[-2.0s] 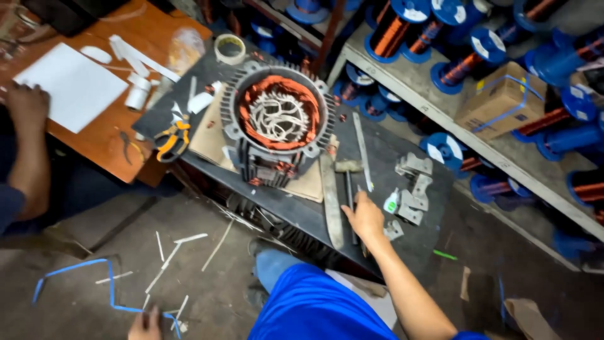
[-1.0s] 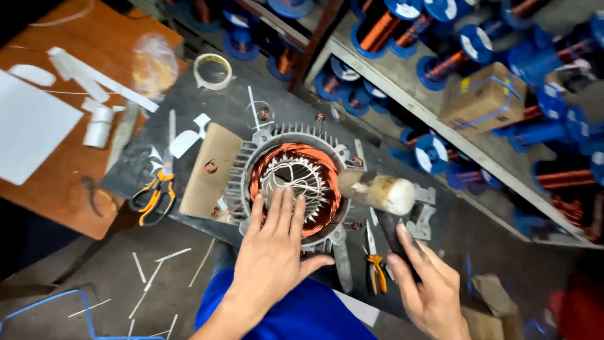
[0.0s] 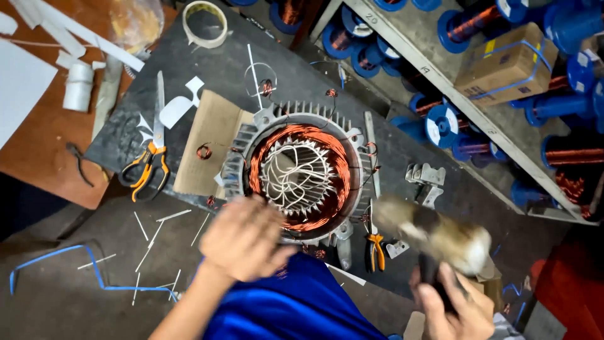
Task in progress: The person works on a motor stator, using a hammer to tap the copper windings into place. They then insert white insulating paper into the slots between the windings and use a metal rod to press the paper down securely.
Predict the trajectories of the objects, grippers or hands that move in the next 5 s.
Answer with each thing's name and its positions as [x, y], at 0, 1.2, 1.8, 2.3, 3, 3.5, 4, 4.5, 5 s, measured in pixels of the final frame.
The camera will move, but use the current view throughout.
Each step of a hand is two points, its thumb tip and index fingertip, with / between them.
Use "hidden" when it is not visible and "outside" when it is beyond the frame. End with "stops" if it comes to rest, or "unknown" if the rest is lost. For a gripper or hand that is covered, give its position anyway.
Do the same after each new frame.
mallet hammer with dark handle: [434, 257] [317, 247] [243, 246] [293, 214] [336, 203] [388, 184] [364, 222] stops
motor stator with copper windings: [300, 178] [295, 176] [298, 179] [300, 177] [299, 183] [298, 177] [298, 177] [300, 161] [291, 118]
left hand: [302, 255]/[289, 225] [258, 258]/[231, 217] [267, 252]/[233, 205] [266, 256]/[240, 203] [270, 252]/[247, 198] [280, 252]/[264, 214] [281, 264]/[281, 219] [297, 210]/[293, 197] [327, 50]/[281, 64]
right hand: [415, 280]/[428, 260] [370, 277]/[370, 266] [334, 266]/[328, 240] [329, 244]/[331, 209] [363, 209]/[365, 175] [386, 198]/[400, 176] [368, 213]/[371, 202] [337, 219]/[321, 202] [343, 33]/[345, 66]

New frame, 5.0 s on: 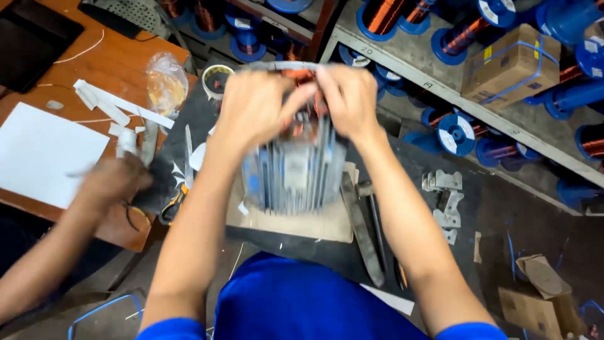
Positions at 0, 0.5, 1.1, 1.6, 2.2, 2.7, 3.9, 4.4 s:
motor stator with copper windings: [294, 146] [288, 119] [279, 118] [285, 148] [302, 197] stops
left hand: [310, 87]/[278, 104] [275, 42]/[260, 52] [308, 238]/[301, 238] [260, 233]/[254, 232] [185, 193]/[185, 185] [200, 196]/[203, 175] [206, 171]/[200, 157] [211, 155]/[201, 149]
right hand: [322, 72]/[331, 96] [297, 33]/[309, 58] [278, 37]/[288, 52] [305, 110]/[313, 118] [315, 260]/[317, 241] [313, 259]/[317, 236] [364, 247]/[362, 233] [363, 241]/[361, 229]

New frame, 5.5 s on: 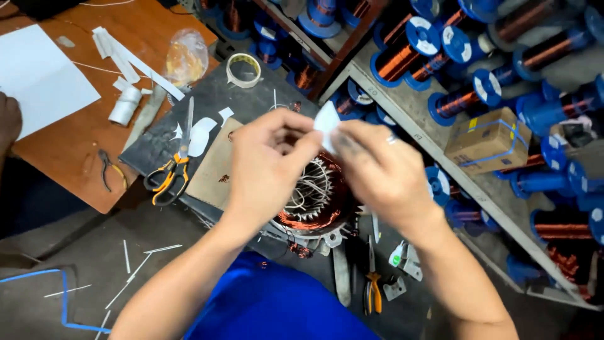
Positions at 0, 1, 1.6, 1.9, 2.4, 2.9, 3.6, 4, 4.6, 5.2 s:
small white insulating paper piece: [327, 123] [312, 148] hidden hidden hidden hidden hidden hidden hidden hidden
left hand: [313, 135]/[315, 129] [305, 151]/[305, 147] [313, 143]/[312, 142] [317, 143]/[320, 140] [317, 145]/[315, 141] [317, 141]/[316, 138] [316, 140]/[311, 142] [319, 145]/[311, 135] [326, 151]/[317, 141] [321, 153]/[320, 141]
right hand: [339, 152]/[338, 135] [323, 152]/[325, 156] [333, 148]/[334, 148] [334, 149]/[345, 151] [355, 155]/[346, 153] [350, 155]/[348, 155] [347, 150]/[344, 157] [347, 145]/[337, 156] [333, 150]/[342, 152] [348, 158]/[349, 159]

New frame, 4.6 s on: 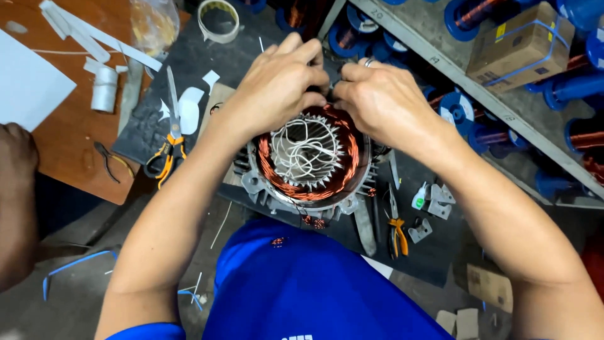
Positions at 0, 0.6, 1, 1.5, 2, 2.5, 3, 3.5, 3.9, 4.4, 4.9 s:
left hand: [327, 107]/[315, 96] [321, 111]/[319, 96] [323, 109]/[320, 96] [327, 111]/[327, 96] [336, 109]/[326, 98] [333, 105]/[325, 99] [340, 108]/[331, 98] [327, 100]/[328, 99] [323, 99]/[328, 97] [329, 105]/[328, 97] [340, 110]/[335, 102]
right hand: [336, 105]/[347, 105] [354, 110]/[356, 111] [340, 110]/[350, 111] [343, 103]/[345, 115] [347, 108]/[359, 119] [349, 113]/[357, 119] [344, 113]/[350, 108] [342, 106]/[352, 111] [351, 105]/[344, 102] [341, 113]/[343, 116] [348, 111]/[351, 106]

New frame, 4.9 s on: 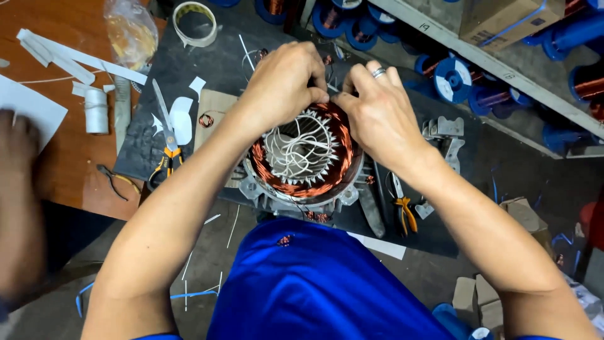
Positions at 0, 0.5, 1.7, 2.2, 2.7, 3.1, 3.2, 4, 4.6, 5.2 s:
left hand: [329, 103]/[322, 96] [325, 102]/[319, 55] [331, 94]/[331, 72] [276, 108]/[274, 79] [350, 199]/[322, 184] [348, 197]/[318, 189] [347, 196]/[316, 191] [213, 139]/[179, 133] [212, 132]/[201, 126] [202, 139]/[200, 129]
right hand: [336, 104]/[338, 98] [337, 101]/[332, 101] [346, 122]/[337, 114] [370, 135]/[363, 116] [330, 106]/[326, 87] [325, 108]/[322, 96] [326, 108]/[322, 97] [327, 114]/[321, 106] [331, 110]/[325, 103] [330, 109]/[325, 102]

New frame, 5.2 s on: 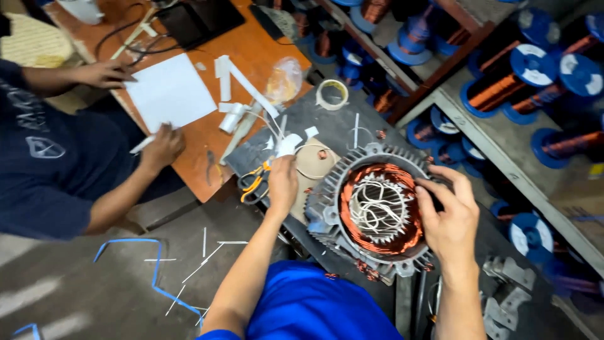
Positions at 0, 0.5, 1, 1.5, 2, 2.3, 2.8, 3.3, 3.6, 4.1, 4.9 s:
left hand: [295, 167]/[298, 160] [308, 168]/[305, 161] [303, 171]/[304, 166] [304, 171]/[302, 165] [299, 173]/[302, 164] [302, 167]/[302, 161] [293, 166]/[300, 158] [250, 150]/[253, 147] [288, 165]/[279, 156] [279, 162]/[276, 157] [283, 158]/[280, 157]
right hand: [420, 187]/[419, 180] [428, 184]/[425, 177] [493, 209]/[486, 200] [461, 245]/[459, 231] [452, 252]/[451, 240] [426, 242]/[429, 234] [439, 244]/[435, 233] [459, 250]/[457, 242] [446, 257]/[443, 247] [440, 263]/[436, 254] [445, 258]/[440, 251]

